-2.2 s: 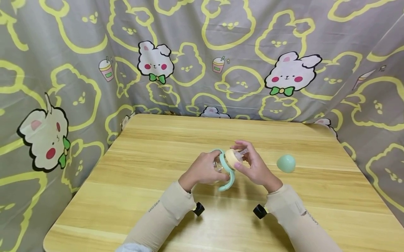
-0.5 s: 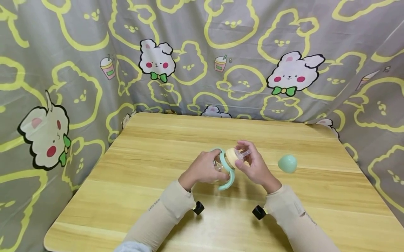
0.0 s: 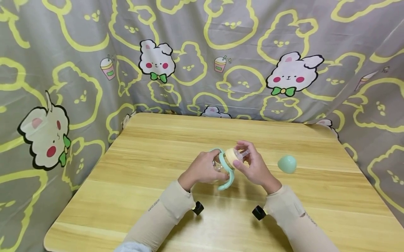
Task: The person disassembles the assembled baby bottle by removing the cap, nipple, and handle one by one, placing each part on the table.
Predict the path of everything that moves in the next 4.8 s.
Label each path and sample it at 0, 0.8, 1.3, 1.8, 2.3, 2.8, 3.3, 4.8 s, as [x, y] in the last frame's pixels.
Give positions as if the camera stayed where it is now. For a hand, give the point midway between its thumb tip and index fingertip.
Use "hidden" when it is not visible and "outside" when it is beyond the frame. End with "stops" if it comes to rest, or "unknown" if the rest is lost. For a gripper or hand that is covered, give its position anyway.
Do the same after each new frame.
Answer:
nipple with yellow collar and straw: [233, 157] [234, 156] [236, 157] [236, 157] [236, 157] [238, 156] [238, 156] [242, 153]

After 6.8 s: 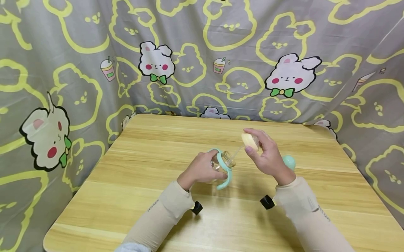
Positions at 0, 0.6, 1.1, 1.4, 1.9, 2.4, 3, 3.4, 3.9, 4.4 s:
nipple with yellow collar and straw: [250, 142] [252, 139] [256, 137] [258, 137] [259, 139] [261, 137] [261, 135] [258, 138] [250, 142] [243, 146]
right hand: [246, 138] [249, 136] [252, 135] [255, 134] [254, 133] [257, 133] [257, 131] [253, 134] [245, 140] [237, 144]

